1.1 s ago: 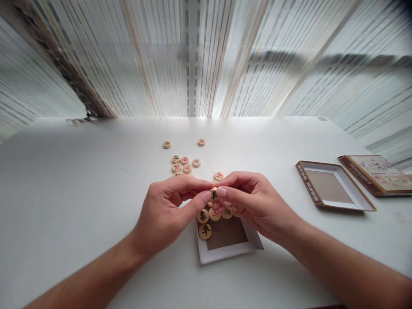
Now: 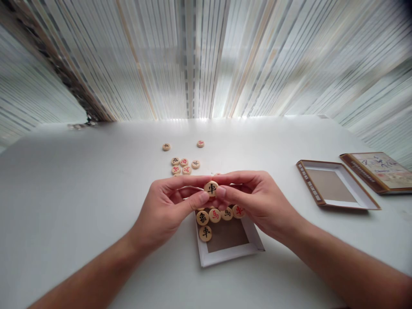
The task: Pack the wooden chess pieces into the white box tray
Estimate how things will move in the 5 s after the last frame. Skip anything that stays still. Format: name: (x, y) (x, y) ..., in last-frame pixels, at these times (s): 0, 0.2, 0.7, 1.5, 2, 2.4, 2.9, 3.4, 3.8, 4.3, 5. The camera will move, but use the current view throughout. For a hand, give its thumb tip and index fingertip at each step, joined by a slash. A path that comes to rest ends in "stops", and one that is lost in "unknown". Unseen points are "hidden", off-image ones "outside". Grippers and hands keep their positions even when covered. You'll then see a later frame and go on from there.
round wooden chess piece with black 車 character: (211, 189) (211, 191) (212, 193) (212, 188) (215, 193) (220, 197) (216, 196) (219, 202) stops
left hand: (213, 195)/(216, 177) (213, 190)/(216, 182) (215, 194)/(217, 185) (215, 195)/(215, 179) (220, 203)/(219, 183) (214, 206)/(229, 190) (216, 208)/(223, 187) (216, 211)/(225, 193) stops
right hand: (213, 198)/(208, 178) (211, 201)/(208, 182) (209, 201)/(208, 187) (212, 200)/(207, 180) (212, 216)/(210, 185) (210, 215)/(214, 199) (216, 196)/(212, 197) (213, 227)/(217, 203) (209, 223)/(218, 206) (213, 204)/(217, 206) (212, 213)/(217, 207)

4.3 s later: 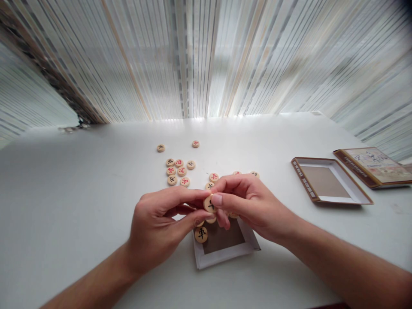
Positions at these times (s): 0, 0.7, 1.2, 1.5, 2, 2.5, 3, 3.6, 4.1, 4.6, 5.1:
round wooden chess piece with black 車 character: (210, 203) (211, 204) (208, 197) (207, 192) (207, 193) (204, 190) (204, 193) (208, 195) (208, 197) (206, 196) (209, 194)
left hand: (212, 213)/(216, 196) (211, 212)/(217, 197) (209, 209)/(214, 190) (203, 200)/(209, 189) (205, 202)/(203, 188) (207, 197)/(209, 183) (205, 197)/(216, 180) (207, 199)/(221, 183) (207, 198)/(222, 185) (203, 193)/(212, 183) (208, 202)/(218, 182)
right hand: (205, 207)/(211, 208) (204, 216)/(210, 208) (202, 212)/(202, 200) (204, 210)/(203, 191) (206, 206)/(201, 181) (207, 213)/(205, 188) (208, 220)/(209, 190) (209, 214)/(214, 196) (209, 218)/(216, 197) (204, 206)/(211, 199) (205, 194)/(219, 206)

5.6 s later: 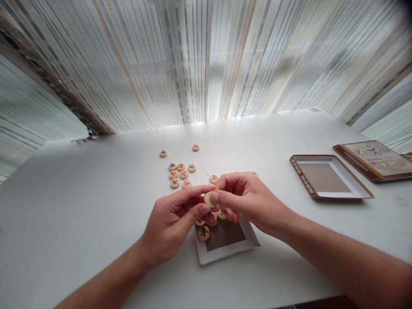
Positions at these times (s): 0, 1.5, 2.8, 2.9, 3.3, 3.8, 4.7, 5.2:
round wooden chess piece with black 車 character: (210, 199) (207, 198) (203, 192) (203, 194) (203, 197) (206, 228) (204, 234) (204, 233)
left hand: (211, 206)/(219, 189) (205, 201)/(213, 189) (204, 194)/(206, 189) (203, 194)/(212, 188) (202, 195)/(219, 183) (177, 176)/(190, 178) (187, 185)/(195, 183) (183, 180)/(191, 180)
right hand: (201, 204)/(218, 204) (202, 218)/(211, 203) (206, 200)/(198, 189) (206, 201)/(198, 192) (207, 204)/(197, 193) (207, 234)/(205, 230) (205, 239)/(208, 242) (217, 196)/(223, 208)

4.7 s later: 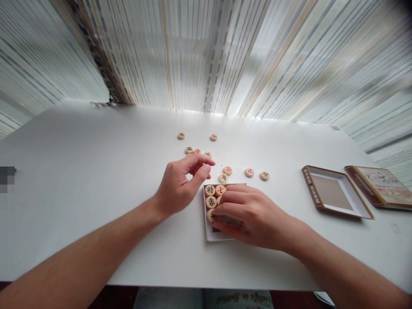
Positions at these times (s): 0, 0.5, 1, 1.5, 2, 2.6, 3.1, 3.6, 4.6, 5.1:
left hand: (207, 167)/(215, 167) (204, 161)/(210, 164) (191, 149)/(197, 153) (192, 150)/(197, 154) (193, 151)/(198, 154) (192, 152)/(197, 155) (186, 146)/(192, 150) (179, 142)/(185, 145) (185, 147)/(186, 148) (185, 148)/(187, 149)
right hand: (215, 219)/(216, 222) (236, 183)/(238, 195) (278, 143)/(272, 153) (274, 145)/(270, 157) (275, 144)/(269, 158) (273, 146)/(267, 159) (273, 145)/(266, 159) (272, 145)/(265, 160) (265, 146)/(256, 158) (249, 175)/(247, 173)

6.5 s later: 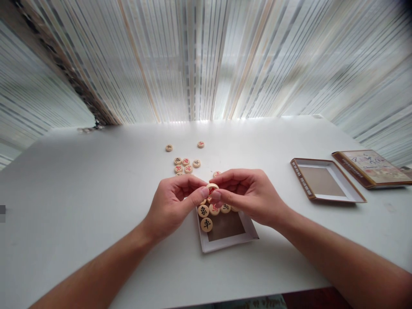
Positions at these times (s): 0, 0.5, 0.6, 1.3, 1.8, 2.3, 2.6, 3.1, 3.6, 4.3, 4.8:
round wooden chess piece with red 炮 character: (212, 187) (205, 194) (205, 196) (205, 192) (210, 191) (211, 190) (211, 187) (212, 186) (215, 188) (214, 190) (218, 193)
left hand: (213, 190)/(213, 193) (213, 195)/(211, 199) (212, 195)/(209, 198) (210, 190)/(212, 193) (211, 190)/(214, 196) (210, 188)/(217, 193) (210, 189)/(213, 184) (220, 193)/(212, 182) (219, 202)/(213, 186) (215, 204)/(215, 187) (217, 205)/(218, 191)
right hand: (213, 208)/(210, 188) (208, 201)/(209, 191) (212, 199)/(211, 192) (206, 199)/(203, 183) (207, 202)/(207, 189) (211, 196)/(206, 182) (213, 192)/(207, 176) (213, 197)/(208, 176) (215, 208)/(212, 182) (215, 190)/(213, 189) (211, 214)/(213, 195)

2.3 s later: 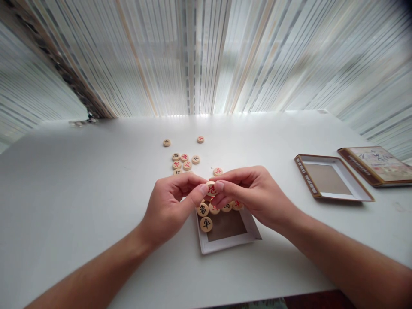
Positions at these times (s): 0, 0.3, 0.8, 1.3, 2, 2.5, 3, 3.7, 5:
round wooden chess piece with red 炮 character: (211, 188) (211, 184) (212, 183) (216, 186) (214, 188) (218, 192) (220, 192) (213, 180) (212, 180)
left hand: (210, 186)/(217, 191) (210, 186)/(213, 181) (221, 191)/(212, 179) (220, 200)/(214, 183) (216, 202)/(215, 184) (217, 204)/(219, 189) (214, 203)/(225, 189) (206, 193)/(210, 179) (211, 184)/(213, 176)
right hand: (211, 194)/(205, 179) (213, 189)/(206, 172) (214, 196)/(208, 172) (216, 207)/(212, 179) (216, 187)/(213, 186) (212, 214)/(213, 193) (211, 206)/(218, 198) (215, 190)/(210, 174) (216, 194)/(212, 175)

